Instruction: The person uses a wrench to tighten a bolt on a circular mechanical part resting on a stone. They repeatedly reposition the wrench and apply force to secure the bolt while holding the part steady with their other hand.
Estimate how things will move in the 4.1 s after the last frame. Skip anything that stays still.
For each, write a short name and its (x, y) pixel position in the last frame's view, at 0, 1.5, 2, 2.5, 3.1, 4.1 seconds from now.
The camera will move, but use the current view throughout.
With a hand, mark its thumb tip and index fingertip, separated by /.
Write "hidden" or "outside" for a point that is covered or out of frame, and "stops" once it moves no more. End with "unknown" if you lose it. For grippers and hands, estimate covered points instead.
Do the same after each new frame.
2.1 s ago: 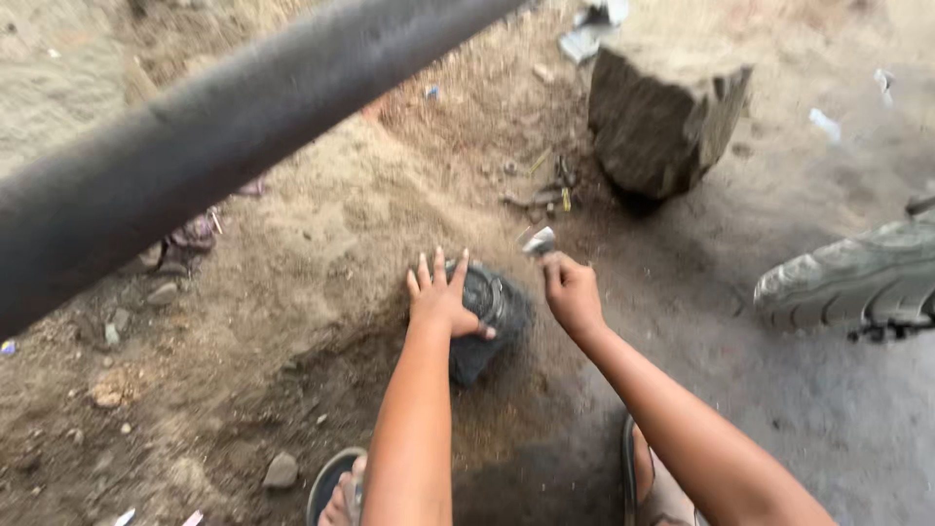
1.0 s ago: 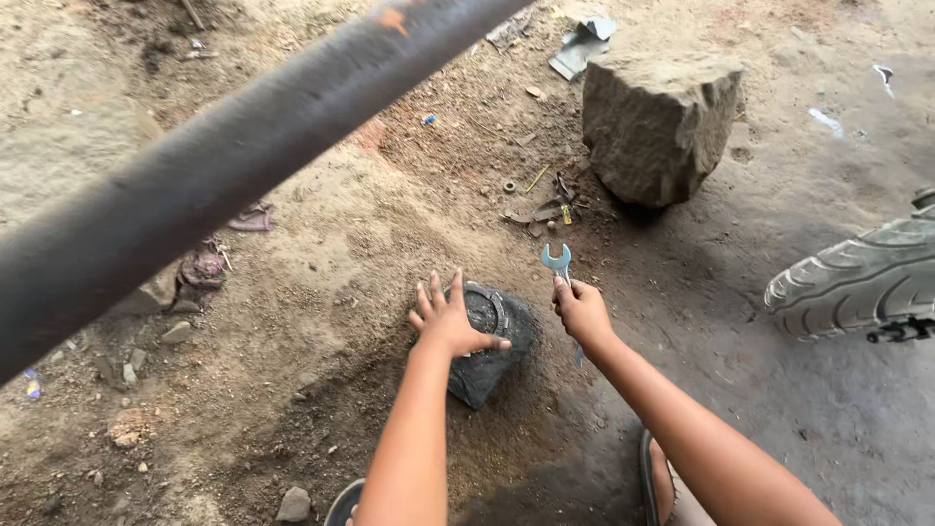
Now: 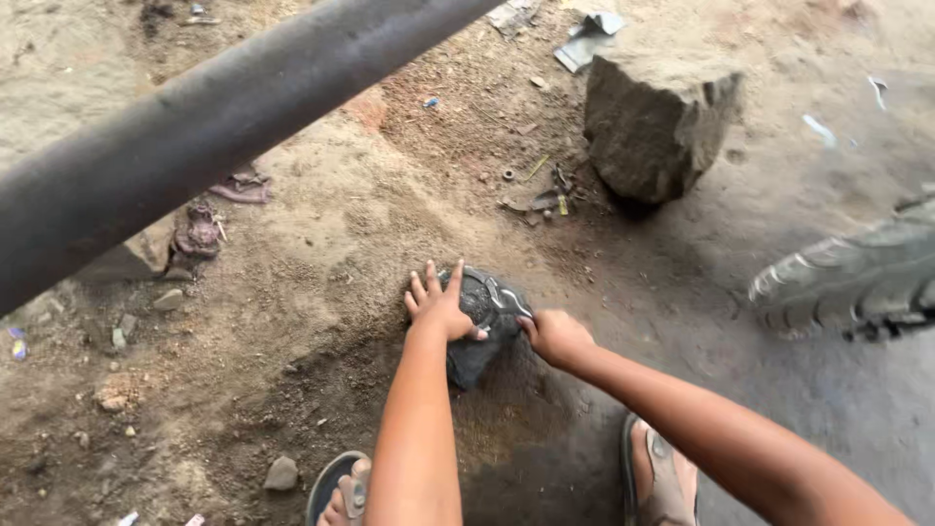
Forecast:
silver open-ended wrench: (532, 320) (535, 351) (517, 345) (518, 337) (604, 324) (585, 217)
toothed metal ring (clutch plate): (466, 300) (471, 308) (471, 305) (466, 322) (463, 311) (461, 306)
left hand: (484, 344)/(457, 264) (485, 343)/(452, 268) (480, 349)/(450, 271) (488, 353)/(457, 276) (488, 343)/(438, 276) (486, 336)/(431, 276)
right hand: (526, 324)/(542, 330) (541, 321)/(540, 322) (516, 330)/(522, 334) (517, 319)/(519, 328) (594, 309)/(586, 306) (572, 249)/(560, 268)

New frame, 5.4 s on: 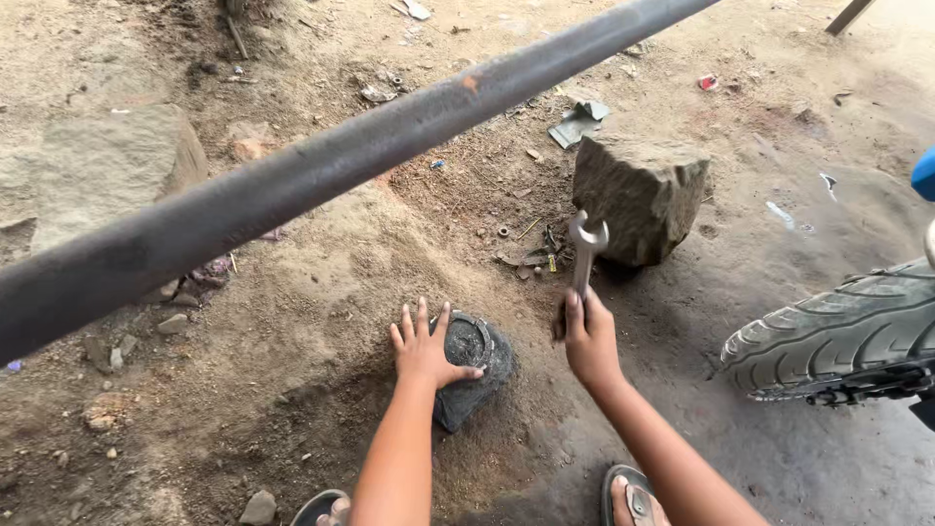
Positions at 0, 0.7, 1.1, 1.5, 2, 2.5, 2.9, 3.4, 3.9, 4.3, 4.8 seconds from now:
silver open-ended wrench: (580, 283) (524, 389) (532, 393) (532, 417) (543, 351) (565, 299) (541, 310) (547, 320) (515, 366) (520, 382) (559, 309)
toothed metal ring (clutch plate): (462, 342) (458, 354) (460, 343) (461, 345) (466, 352) (449, 343) (448, 340) (450, 341) (442, 333) (451, 347) (456, 341)
left hand: (481, 376)/(445, 300) (467, 387)/(448, 309) (469, 379)/(444, 304) (468, 381)/(443, 305) (470, 388)/(447, 311) (458, 374)/(419, 310) (457, 371)/(421, 310) (457, 373)/(419, 309) (458, 366)/(425, 315) (464, 375)/(425, 313) (467, 372)/(427, 308)
right hand: (561, 300)/(555, 317) (524, 381)/(539, 389) (541, 377)/(543, 387) (535, 407)/(539, 409) (545, 364)/(551, 371) (561, 317)/(555, 332) (549, 339)/(544, 347) (535, 359)/(534, 364) (520, 384)/(523, 381) (518, 376)/(532, 387) (555, 330)/(553, 342)

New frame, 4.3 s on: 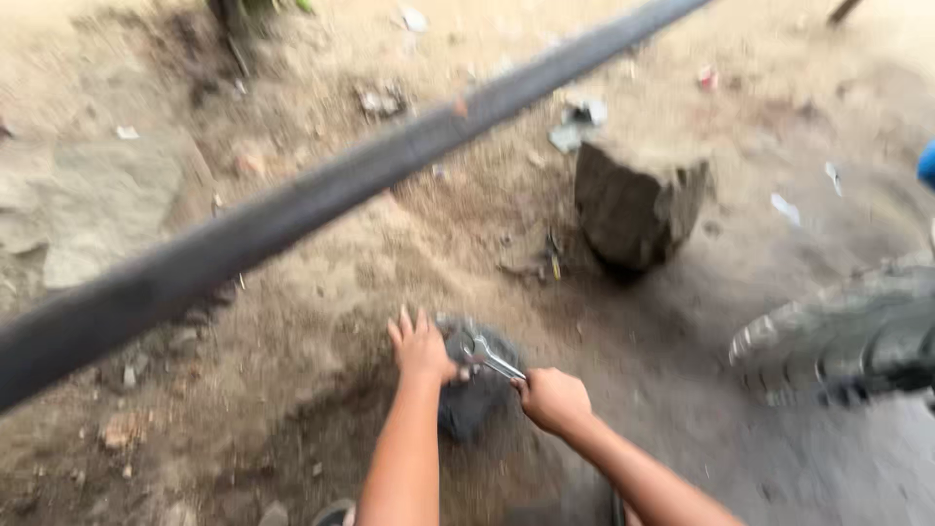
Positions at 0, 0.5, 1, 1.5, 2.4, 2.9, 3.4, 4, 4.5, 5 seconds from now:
silver open-ended wrench: (520, 377) (556, 304) (536, 330) (519, 373) (544, 297) (536, 375) (609, 323) (539, 325) (482, 347) (401, 409)
toothed metal ring (clutch plate): (453, 346) (459, 340) (447, 344) (452, 344) (466, 344) (470, 348) (470, 354) (506, 433) stops
left hand: (467, 373)/(426, 314) (469, 370)/(427, 309) (458, 380)/(421, 315) (462, 380)/(425, 312) (473, 377)/(434, 310) (473, 384)/(436, 317) (477, 382)/(429, 323) (476, 353)/(483, 351) (479, 368)/(489, 362) (403, 408)/(432, 414)
right hand: (518, 371)/(533, 381) (553, 324)/(552, 337) (534, 345)/(535, 350) (517, 369)/(529, 379) (544, 326)/(547, 326) (531, 372)/(548, 376) (600, 319)/(591, 342) (533, 317)/(522, 325) (489, 344)/(461, 351) (558, 351)/(542, 361)

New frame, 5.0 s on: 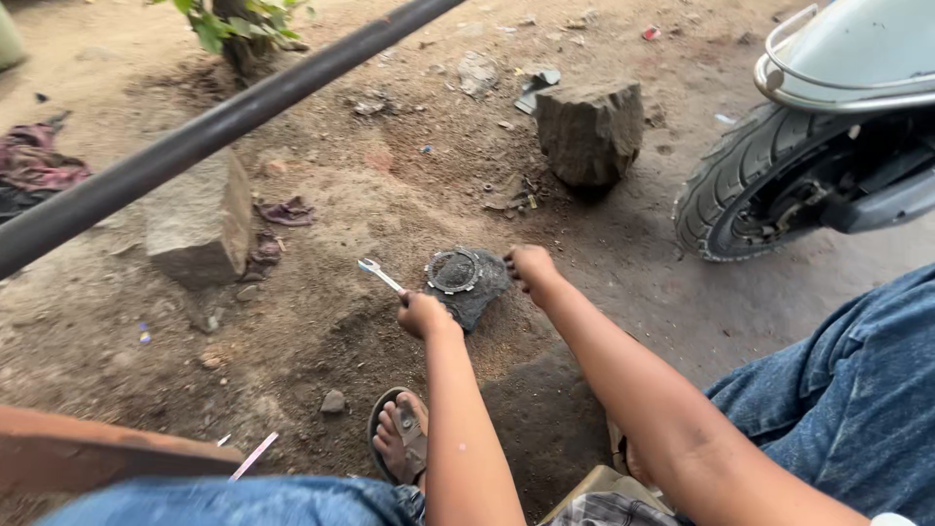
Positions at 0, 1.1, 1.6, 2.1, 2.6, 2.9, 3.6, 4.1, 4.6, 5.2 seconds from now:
silver open-ended wrench: (400, 291) (393, 286) (398, 288) (409, 288) (412, 303) (412, 317) stops
toothed metal ring (clutch plate): (453, 270) (447, 251) (450, 254) (454, 257) (454, 258) (454, 261) (456, 261) (446, 231) (474, 225) (480, 231)
left hand: (401, 289)/(422, 291) (392, 293)/(412, 298) (398, 293)/(416, 297) (409, 291)/(426, 298) (415, 295)/(402, 291) (440, 287)/(414, 274) (448, 284)/(436, 281) (429, 237)/(438, 243) (453, 217)/(459, 224) (463, 207)/(467, 228)
right hand: (511, 248)/(503, 260) (464, 303)/(462, 292) (460, 307)/(463, 295) (475, 289)/(486, 270) (486, 275)/(500, 263) (490, 288)/(500, 280) (489, 270)/(489, 266) (466, 228)/(464, 233) (474, 201)/(475, 210) (483, 206)/(486, 222)

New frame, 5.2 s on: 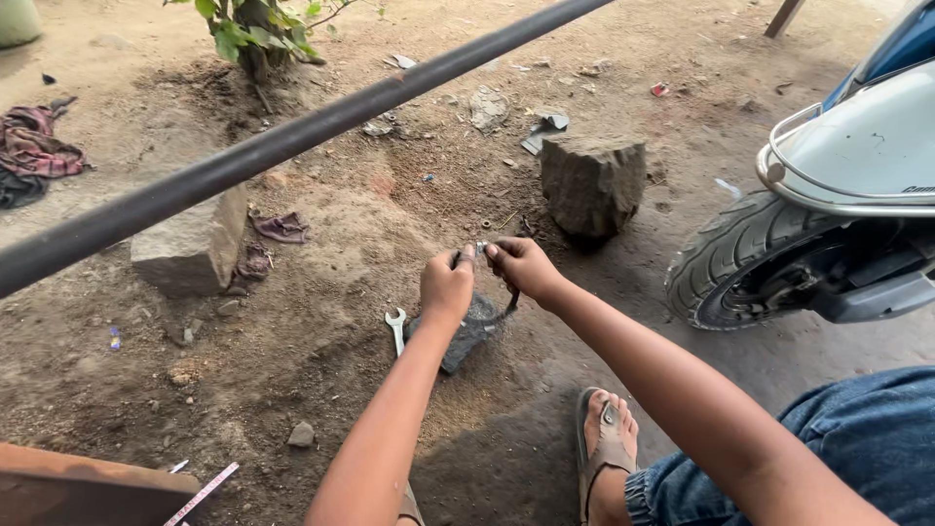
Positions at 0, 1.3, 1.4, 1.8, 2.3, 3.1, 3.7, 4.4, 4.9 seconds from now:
toothed metal ring (clutch plate): (481, 283) (467, 293) (466, 294) (466, 296) (467, 294) (474, 288) (473, 283) (466, 277) (432, 322)
left hand: (467, 248)/(469, 269) (461, 255)/(458, 260) (461, 255)/(458, 260) (462, 259)/(459, 260) (464, 259)/(460, 260) (472, 252)/(469, 255) (480, 252)/(465, 252) (445, 276)/(448, 278) (418, 318)/(413, 320)
right hand: (488, 247)/(490, 264) (479, 263)/(484, 281) (480, 264)/(483, 283) (479, 268)/(482, 286) (478, 268)/(483, 288) (485, 263)/(487, 281) (487, 262)/(477, 273) (491, 267)/(489, 287) (528, 298)/(520, 304)

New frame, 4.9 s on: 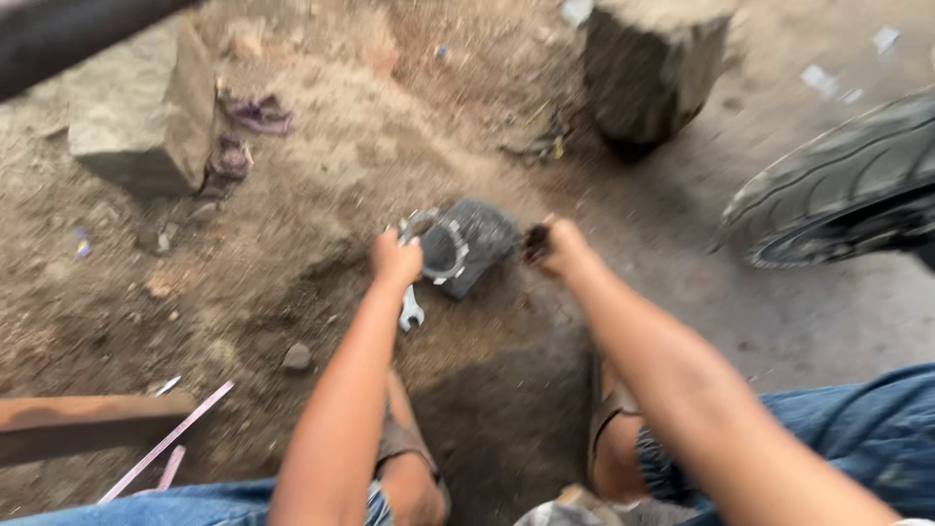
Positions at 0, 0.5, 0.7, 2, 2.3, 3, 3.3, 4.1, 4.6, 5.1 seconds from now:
silver open-ended wrench: (402, 278) (402, 278) (402, 278) (402, 278) (400, 265) (396, 267) (394, 269) (500, 229) (511, 219) (511, 206)
toothed metal ring (clutch plate): (431, 245) (441, 230) (439, 235) (440, 234) (440, 234) (440, 234) (440, 234) (440, 234) (443, 226) (450, 226)
left hand: (416, 237)/(409, 238) (425, 231)/(415, 223) (425, 236)/(415, 231) (402, 293)/(387, 288) (414, 298)/(400, 297) (413, 297)/(385, 281) (407, 295)/(393, 292) (474, 251)/(470, 259) (472, 254)/(432, 195) (470, 263)/(458, 196)
right hand: (543, 216)/(535, 224) (581, 190)/(571, 213) (574, 183)/(567, 210) (471, 278)/(464, 261) (474, 271)/(471, 252) (523, 262)/(535, 248) (521, 262)/(534, 252) (500, 222)/(492, 236) (508, 224)/(505, 228) (500, 209)/(502, 210)

